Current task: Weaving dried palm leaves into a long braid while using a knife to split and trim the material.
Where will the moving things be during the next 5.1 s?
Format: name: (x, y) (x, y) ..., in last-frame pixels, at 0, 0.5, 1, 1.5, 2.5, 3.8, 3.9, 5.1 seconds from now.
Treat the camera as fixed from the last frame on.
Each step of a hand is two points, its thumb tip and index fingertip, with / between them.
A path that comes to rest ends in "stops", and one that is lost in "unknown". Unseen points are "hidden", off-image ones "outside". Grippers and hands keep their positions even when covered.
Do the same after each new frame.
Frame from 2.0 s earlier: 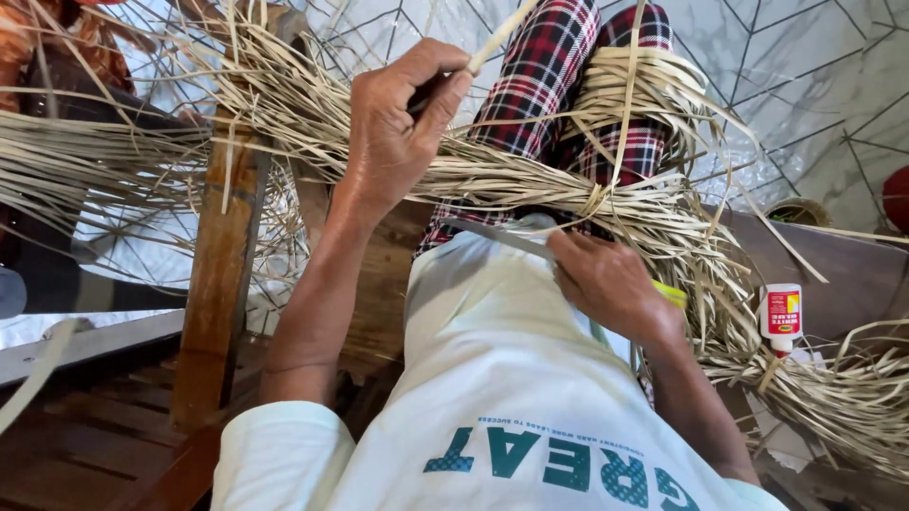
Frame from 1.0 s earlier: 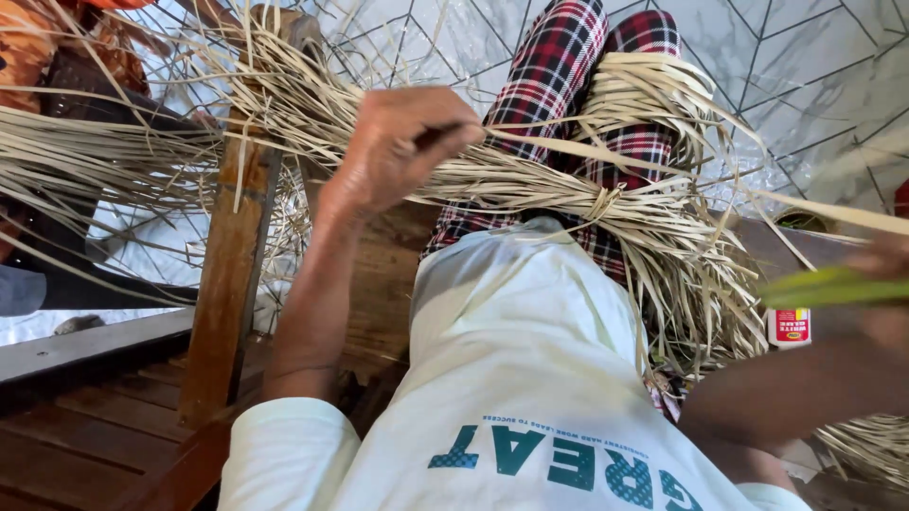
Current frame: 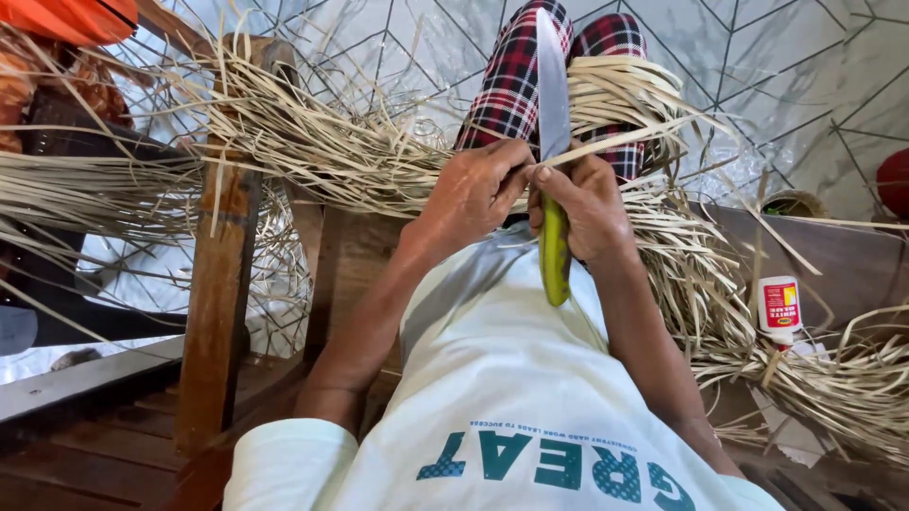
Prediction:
knife with yellow-green handle: (554, 159) (562, 164) (644, 187) (658, 214) (556, 160) (532, 168) (541, 168) (541, 163)
single dried palm leaf strip: (646, 135) (630, 143) (609, 175) (511, 132) (599, 154) (583, 165) (584, 165) (593, 180)
left hand: (532, 169)/(532, 173) (504, 181)/(526, 186) (375, 158)/(386, 169) (229, 22)/(233, 38) (420, 151)/(460, 159) (478, 178)/(514, 176) (480, 176)/(513, 178) (488, 196)/(510, 172)
right hand: (538, 171)/(541, 170) (550, 179)/(548, 185) (644, 178)/(643, 187) (669, 189)/(662, 199) (547, 171)/(538, 192) (519, 184)/(521, 185) stops

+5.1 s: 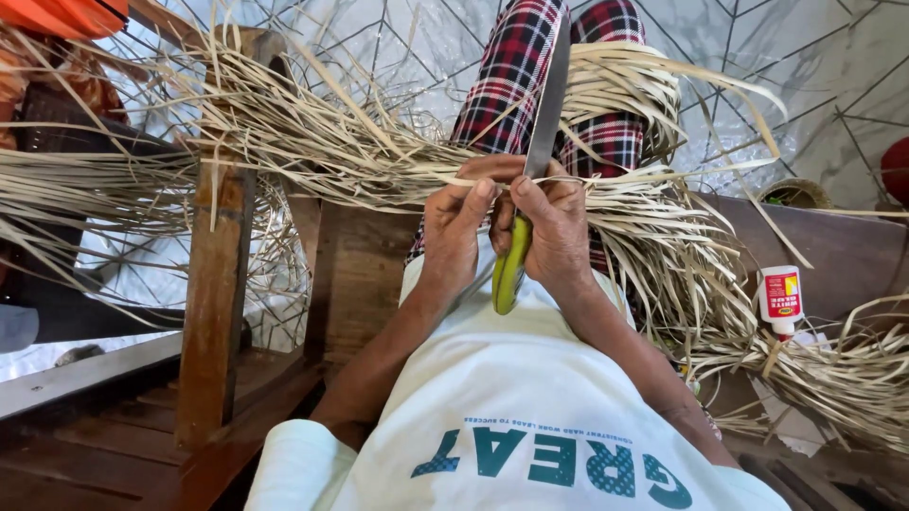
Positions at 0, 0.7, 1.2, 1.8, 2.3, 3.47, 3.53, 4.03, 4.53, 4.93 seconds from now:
knife with yellow-green handle: (535, 165) (778, 253) (520, 194) (529, 242) (526, 248) (519, 242) (517, 240) (522, 242) (552, 215) (503, 190)
single dried palm leaf strip: (589, 180) (652, 217) (591, 172) (518, 123) (591, 137) (551, 148) (555, 141) (591, 174) (567, 143) (586, 143)
left hand: (483, 198)/(505, 174) (443, 165)/(456, 164) (470, 162)/(479, 158) (355, 118)/(365, 110) (519, 183)/(517, 168) (387, 131)/(397, 133) (400, 133)/(408, 135) (436, 145)/(439, 144) (442, 148)/(445, 143) (484, 174)/(483, 166)
right hand: (522, 183)/(517, 180) (832, 241)/(827, 218) (512, 210)/(512, 193) (512, 249)/(516, 238) (531, 172)/(512, 171) (509, 250)/(513, 245) (493, 254)/(499, 246) (507, 241)/(503, 216) (543, 211)/(546, 204) (497, 177)/(498, 199)

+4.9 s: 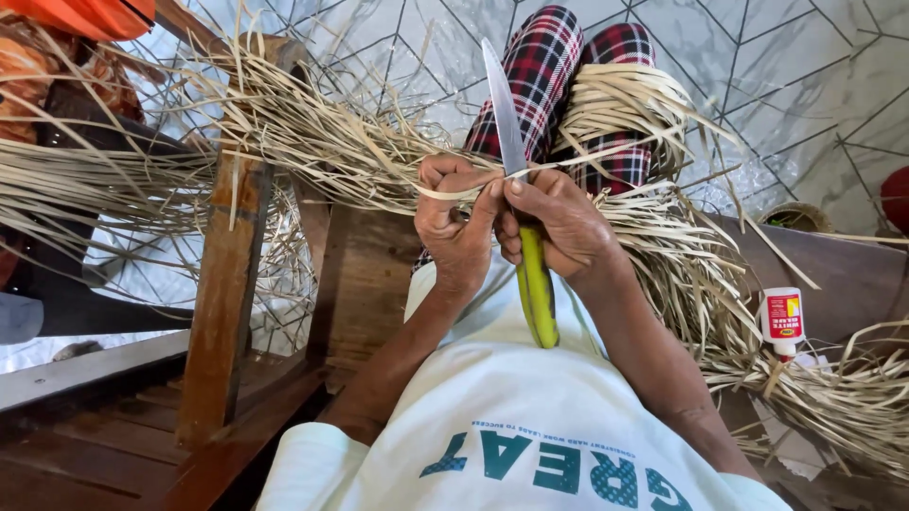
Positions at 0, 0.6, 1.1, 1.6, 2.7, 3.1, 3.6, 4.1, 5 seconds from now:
knife with yellow-green handle: (521, 196) (571, 190) (655, 222) (578, 191) (746, 257) (542, 247) (536, 260) stops
single dried palm leaf strip: (604, 153) (609, 171) (501, 166) (652, 106) (533, 184) (340, 70) (489, 123) (572, 78) (545, 179)
left hand: (503, 180)/(502, 172) (461, 185)/(460, 184) (202, 146)/(197, 155) (551, 180)/(557, 183) (302, 127)/(303, 141) (381, 87)/(395, 88) (499, 175)/(508, 177) (512, 212)/(518, 186) (444, 105)/(462, 120)
right hand: (513, 184)/(513, 205) (570, 170)/(563, 194) (670, 172)/(659, 185) (563, 187)/(565, 197) (784, 203)/(757, 212) (522, 260)/(534, 248) (563, 191)/(538, 159) (603, 186)/(597, 189) (686, 271)/(683, 259)

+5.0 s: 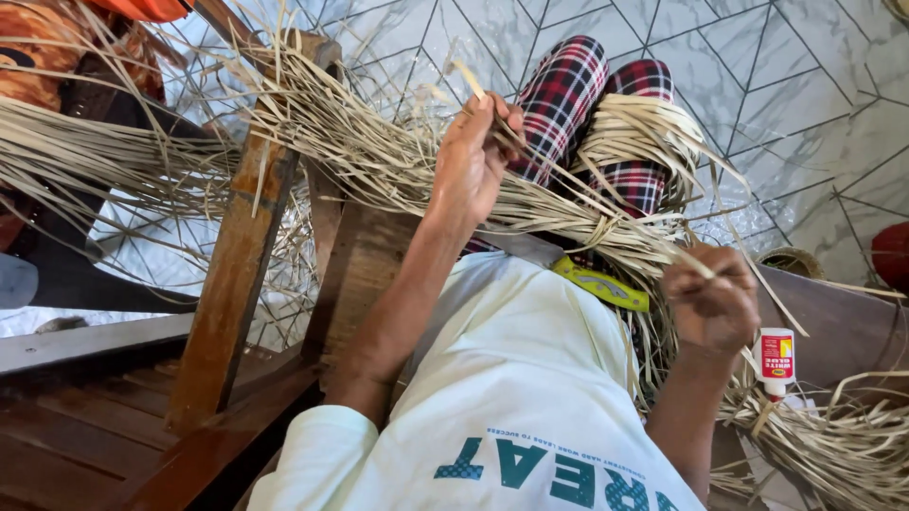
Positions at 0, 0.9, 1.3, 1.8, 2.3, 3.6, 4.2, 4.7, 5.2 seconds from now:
single dried palm leaf strip: (575, 182) (606, 203) (524, 149) (519, 151) (566, 168) (471, 146) (716, 147) (692, 87) (692, 156)
left hand: (485, 99)/(501, 116) (383, 56)/(403, 60) (472, 91)/(499, 100) (489, 106)/(517, 117) (440, 85)/(465, 86) (129, 7)/(172, 20) (431, 53)/(427, 45) (657, 130)/(650, 146) (475, 174)/(470, 177)
right hand: (704, 285)/(703, 273) (894, 392)/(890, 395) (801, 246)/(803, 239) (599, 213)/(591, 213) (712, 265)/(709, 263) (685, 240)/(676, 231) (756, 113)/(759, 109) (715, 78)/(698, 68) outside

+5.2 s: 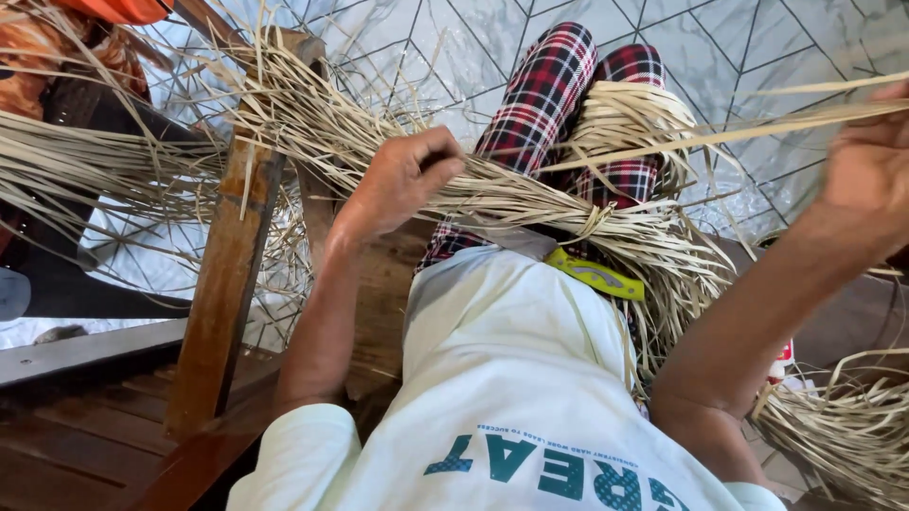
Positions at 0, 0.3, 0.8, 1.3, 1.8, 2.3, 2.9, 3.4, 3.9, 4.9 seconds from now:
single dried palm leaf strip: (682, 143) (665, 168) (679, 217) (647, 145) (594, 6) outside (556, 78) (457, 33) outside outside
tied bundle of dried palm strips: (504, 196) (504, 196) (504, 196) (504, 196) (504, 196) (504, 196) (504, 196) (504, 196) (504, 196) (405, 97)
left hand: (462, 169)/(457, 172) (465, 173)/(463, 182) (509, 200)/(507, 194) (477, 100)/(462, 91) outside outside (442, 24)/(445, 16) outside outside (357, 20)/(349, 25)
right hand: outside outside/(904, 159) (894, 252)/(900, 255) (874, 170)/(874, 167) outside (871, 134)/(859, 117) (668, 156)/(665, 151) (672, 87)/(672, 74) (466, 38)/outside (404, 101)/(367, 52)

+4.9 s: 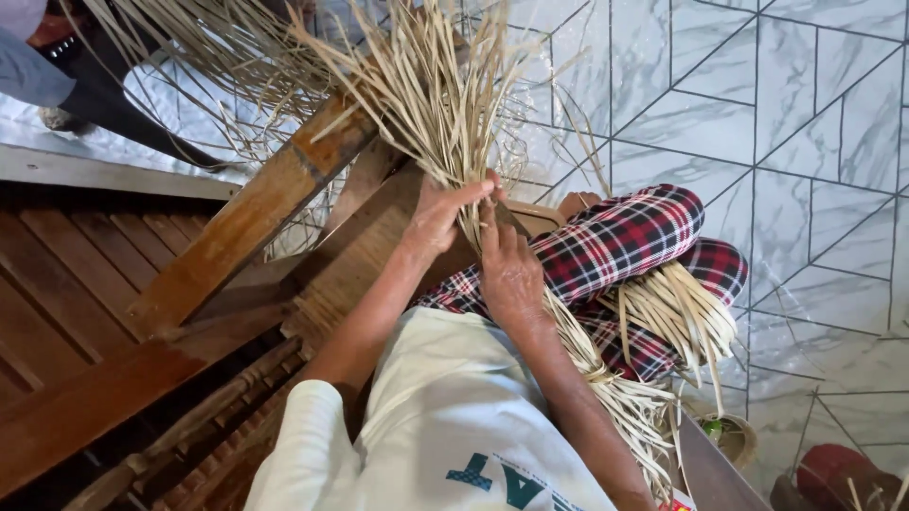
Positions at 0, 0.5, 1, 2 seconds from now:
tied bundle of dried palm strips: (497, 255) (509, 267) (510, 292) (533, 301)
left hand: (499, 188)/(489, 174) (514, 147)/(499, 137) (477, 194)/(485, 174) (509, 239)/(513, 226)
right hand: (494, 250)/(489, 201) (488, 257)/(481, 216) (647, 249)/(625, 248) (728, 195)/(726, 174)

